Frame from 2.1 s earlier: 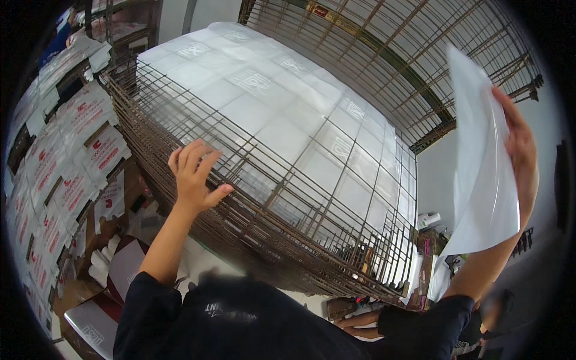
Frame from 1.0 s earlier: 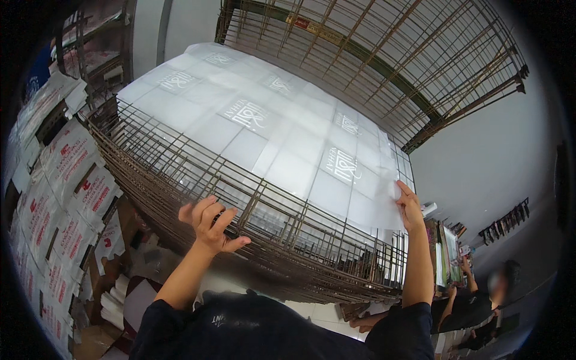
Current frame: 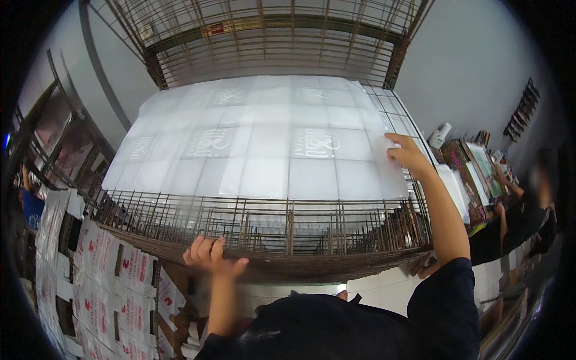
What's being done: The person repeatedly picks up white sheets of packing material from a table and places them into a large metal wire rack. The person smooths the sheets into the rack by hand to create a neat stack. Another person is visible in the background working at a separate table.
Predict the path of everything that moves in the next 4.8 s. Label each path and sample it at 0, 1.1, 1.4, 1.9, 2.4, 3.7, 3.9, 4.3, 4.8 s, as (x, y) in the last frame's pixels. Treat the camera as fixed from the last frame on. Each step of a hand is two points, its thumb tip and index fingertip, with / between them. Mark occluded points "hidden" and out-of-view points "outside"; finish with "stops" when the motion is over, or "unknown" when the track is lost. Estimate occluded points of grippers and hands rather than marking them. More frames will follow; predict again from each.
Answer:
translucent white printed plastic sheet: hidden hidden hidden (491, 183) (491, 183) (469, 149) (486, 151) (480, 118) (433, 89)
left hand: (246, 260)/(221, 239) (289, 269)/(250, 244) (380, 280)/(372, 250) (398, 254)/(369, 236) (402, 256)/(371, 240) (462, 141)/(438, 155) (465, 115)/(449, 127) (449, 71)/(439, 64) (405, 65)/(394, 42)
right hand: (392, 155)/(387, 136) (499, 207)/(500, 190) (435, 247)/(432, 247) (443, 229)/(441, 228) (462, 224)/(453, 223) (501, 145)/(498, 141) (525, 154)/(521, 144) (516, 116)/(511, 108) (469, 102)/(460, 88)

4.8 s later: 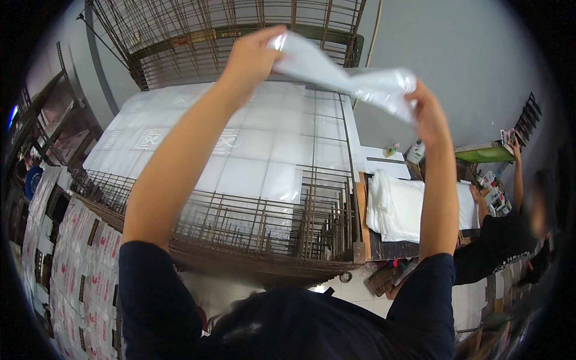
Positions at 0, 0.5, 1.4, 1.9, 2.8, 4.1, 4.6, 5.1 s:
translucent white printed plastic sheet: (347, 79) (307, 122) (306, 118) stops
hinged metal wire shelf: (229, 31) (229, 31) (229, 31) (229, 31) outside (208, 156) stops
left hand: (286, 55)/(285, 36) (261, 143)/(256, 128) (215, 141)/(203, 122) (210, 217)/(196, 186) (229, 229)/(207, 200) (207, 241)/(182, 234) (196, 244)/(171, 236) (190, 247)/(167, 237)
right hand: (410, 94)/(401, 79) (363, 153)/(365, 138) (357, 145)/(356, 136) (373, 100)/(385, 89) outside (416, 226)/(413, 228) (398, 252)/(399, 253) (412, 253)/(406, 233)

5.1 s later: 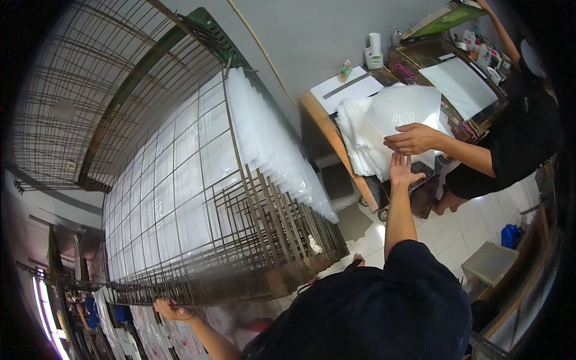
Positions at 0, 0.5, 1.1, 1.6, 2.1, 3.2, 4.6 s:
translucent white printed plastic sheet: (405, 117) (403, 124) (399, 44) (46, 203) (75, 260) (113, 206) (112, 206)
left hand: (182, 310)/(174, 305) (187, 309)/(178, 304) (192, 296)/(179, 295) (146, 300)/(132, 292) (154, 296)/(139, 289) (157, 299)/(143, 291) (157, 299)/(144, 290)
right hand: (426, 174)/(409, 153) (414, 147)/(420, 152) outside (32, 236)/(26, 219) (44, 273)/(38, 267) (125, 182)/(123, 172) (101, 169)/(103, 161)

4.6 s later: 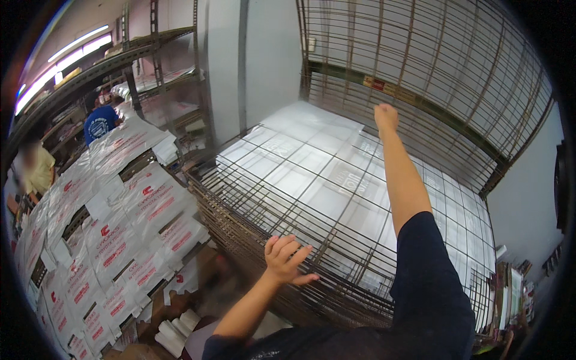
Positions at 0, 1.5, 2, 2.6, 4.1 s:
left hand: (318, 274)/(307, 247) (421, 313)/(403, 291) (396, 295)/(374, 281) (387, 289)/(368, 280) (393, 290)/(371, 282)
right hand: (373, 106)/(377, 105) (430, 351)/(433, 348) (435, 343)/(440, 342) (435, 339)/(442, 338) (443, 331)/(443, 330)

